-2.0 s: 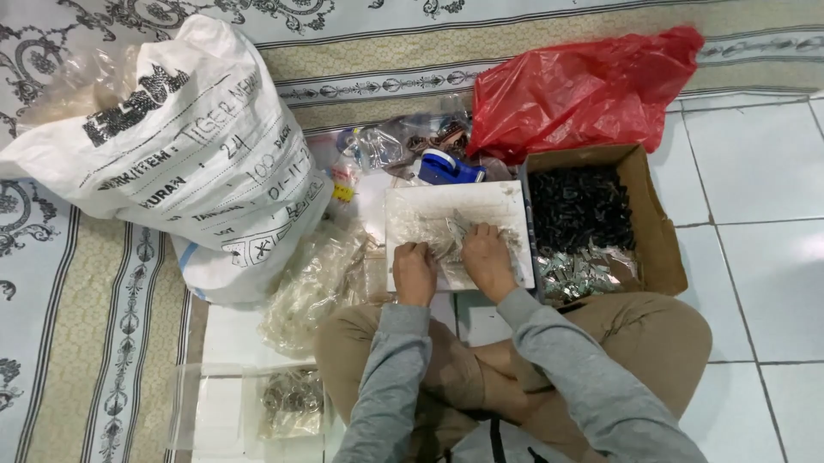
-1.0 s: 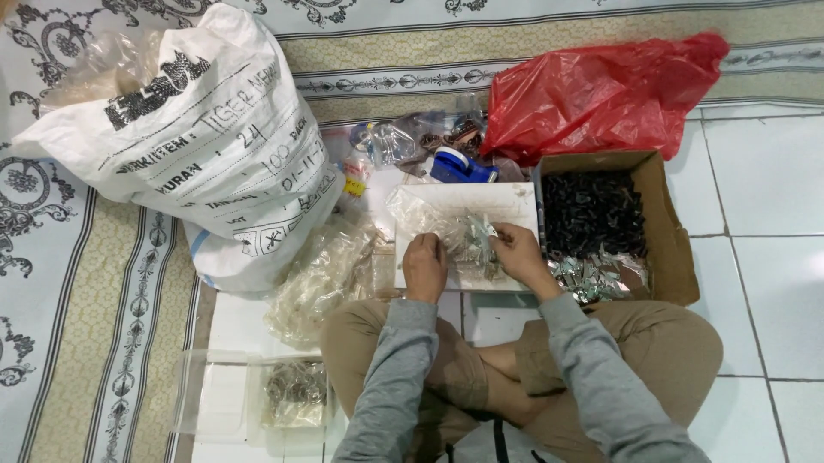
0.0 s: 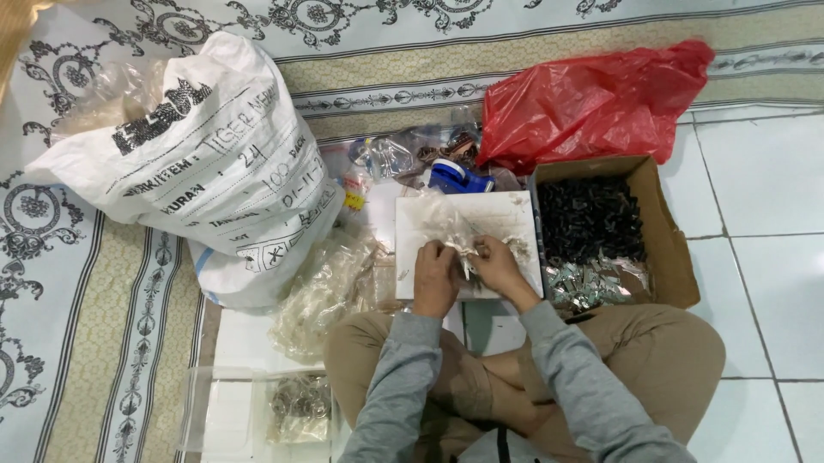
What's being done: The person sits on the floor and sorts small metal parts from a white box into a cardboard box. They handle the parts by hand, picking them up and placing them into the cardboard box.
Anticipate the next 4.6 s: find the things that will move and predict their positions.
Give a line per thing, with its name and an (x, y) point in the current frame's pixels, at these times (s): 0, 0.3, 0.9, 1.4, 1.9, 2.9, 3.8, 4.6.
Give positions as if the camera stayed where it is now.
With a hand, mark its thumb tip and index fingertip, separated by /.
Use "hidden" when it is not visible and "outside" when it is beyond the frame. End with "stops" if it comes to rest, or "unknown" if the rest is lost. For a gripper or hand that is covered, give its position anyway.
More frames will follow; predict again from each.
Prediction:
small clear plastic bag: (442, 225) (442, 228) (442, 230) (440, 230) (432, 226) stops
left hand: (451, 266)/(453, 260) (439, 259)/(436, 251) (436, 247)/(430, 245) (443, 256)/(441, 253) (435, 254)/(437, 257) (443, 267)/(434, 261) (439, 259)/(435, 254) (438, 253)/(440, 245)
right hand: (470, 254)/(473, 241) (467, 259)/(471, 250) (460, 264)/(458, 260) (468, 262)/(470, 259) (460, 253)/(465, 254) (476, 255)/(487, 239) (476, 249)/(478, 250) (455, 263)/(459, 261)

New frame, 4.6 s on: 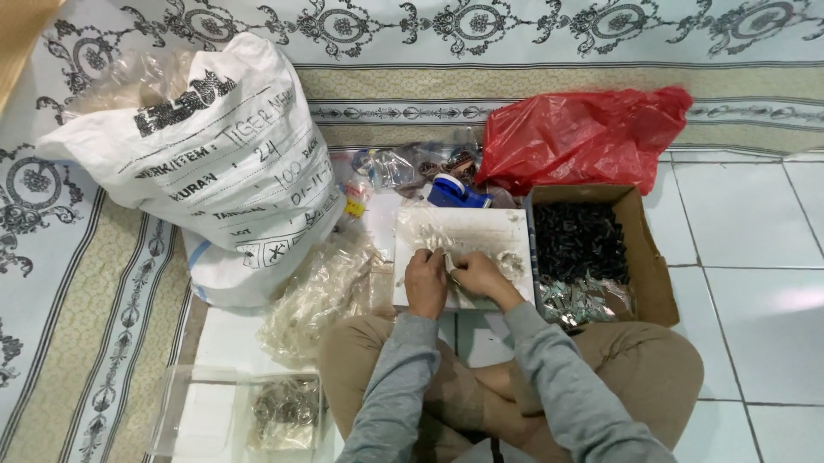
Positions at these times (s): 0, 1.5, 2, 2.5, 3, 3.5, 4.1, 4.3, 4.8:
right hand: (453, 273)/(456, 271) (478, 276)/(486, 267) (479, 274)/(483, 270) (443, 266)/(455, 257) (465, 264)/(491, 256) (462, 253)/(468, 248) (473, 252)/(479, 244) (465, 271)/(471, 262) (441, 256)/(446, 242)

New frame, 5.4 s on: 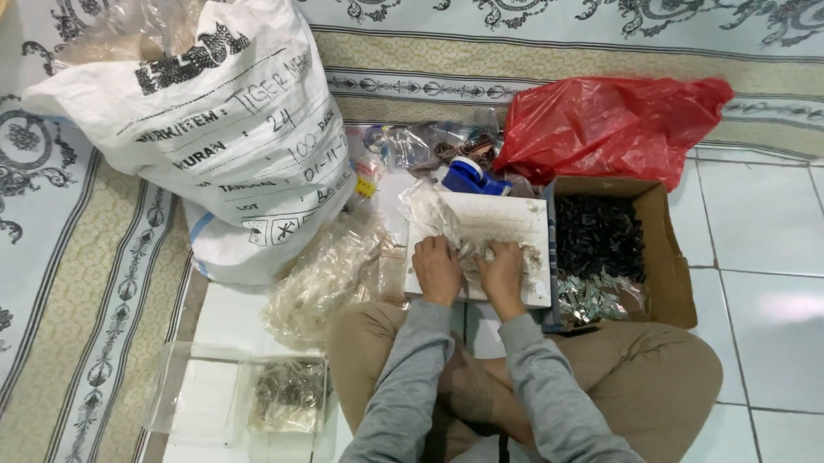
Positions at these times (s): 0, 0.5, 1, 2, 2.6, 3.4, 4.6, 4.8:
small clear plastic bag: (436, 221) (442, 226) (446, 230) (467, 230) (473, 230) (475, 230) (478, 236) (477, 241)
left hand: (449, 254)/(448, 252) (453, 259)/(447, 257) (442, 252)/(439, 250) (462, 260)/(456, 249) (465, 258)/(467, 254) (467, 257)/(473, 246) (475, 273)/(466, 254) (470, 270)/(468, 259)
right hand: (478, 255)/(491, 244) (488, 262)/(483, 256) (472, 256)/(478, 253) (483, 258)/(486, 253) (497, 261)/(495, 255) (491, 267)/(484, 256) (499, 280)/(490, 263) (504, 283)/(495, 262)

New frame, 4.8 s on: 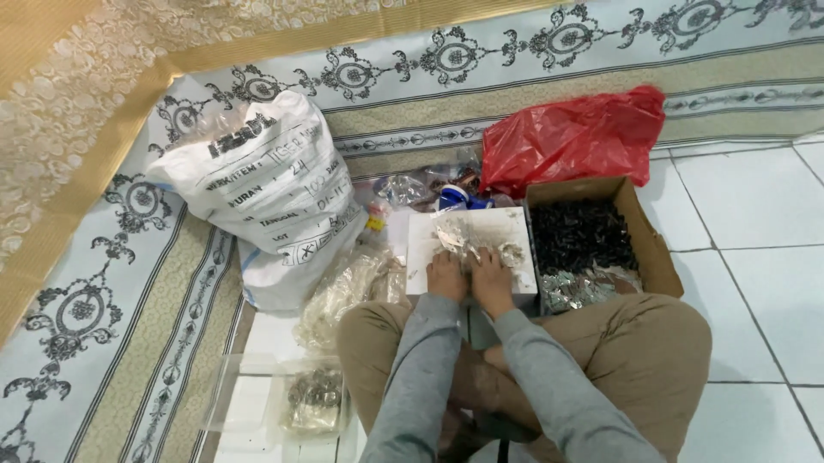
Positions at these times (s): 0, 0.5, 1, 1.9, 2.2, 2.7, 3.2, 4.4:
left hand: (458, 272)/(456, 263) (461, 274)/(460, 265) (452, 264)/(447, 237) (457, 296)/(462, 280) (459, 285)/(459, 284) (448, 266)/(447, 263) (458, 272)/(458, 270) (469, 276)/(465, 260)
right hand: (478, 271)/(469, 255) (485, 282)/(481, 280) (480, 269)/(480, 262) (481, 292)/(474, 282) (478, 279)/(480, 286) (469, 281)/(470, 269) (473, 271)/(470, 267) (470, 253)/(479, 256)

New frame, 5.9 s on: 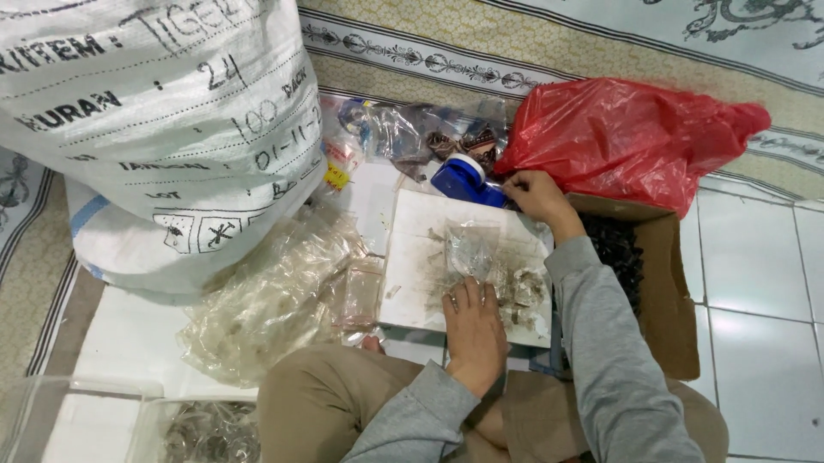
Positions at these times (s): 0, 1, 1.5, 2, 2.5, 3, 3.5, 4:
small clear plastic bag: (474, 256) (471, 257) (472, 266) (474, 262) (479, 271) (490, 277) (510, 298) (524, 315)
left hand: (497, 320)/(486, 282) (496, 322)/(482, 281) (498, 331)/(483, 295) (491, 326)/(479, 300) (481, 316)/(477, 287) (483, 300)/(483, 296) (495, 300)/(494, 298) (512, 305)/(481, 282)
right hand: (504, 187)/(503, 192) (523, 199)/(517, 194) (496, 266)/(497, 255) (478, 275)/(486, 264) (530, 258)/(518, 270) (522, 291)/(519, 286) (516, 299)/(526, 282) (527, 295)/(531, 286)

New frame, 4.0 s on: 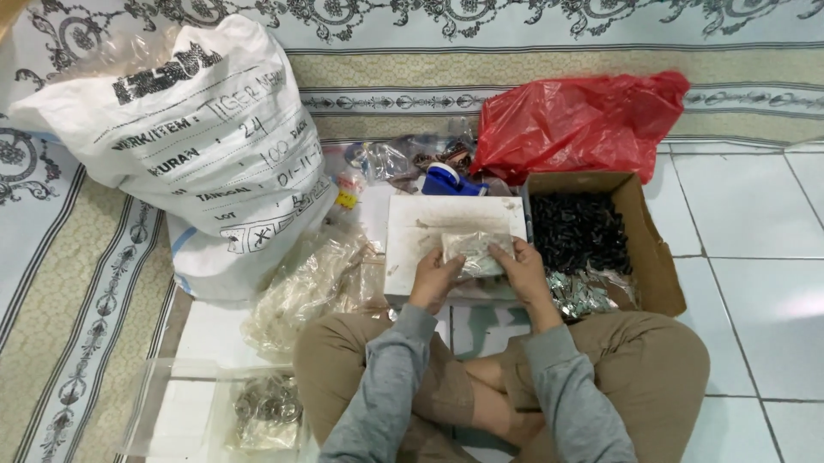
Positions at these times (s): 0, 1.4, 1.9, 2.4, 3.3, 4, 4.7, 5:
small clear plastic bag: (476, 253) (423, 275) (202, 428) (256, 411) (320, 407) hidden hidden hidden
left hand: (471, 252)/(454, 247) (403, 276)/(399, 268) (211, 443)/(168, 444) (289, 414)/(258, 404) (512, 324)/(494, 297) (575, 306)/(577, 286) stops
right hand: (488, 246)/(493, 241) (467, 256)/(468, 255) (231, 373)/(227, 369) (292, 410)/(288, 365) (562, 314)/(562, 301) (604, 299)/(608, 304) (600, 310)/(600, 309) (612, 293)/(609, 293)

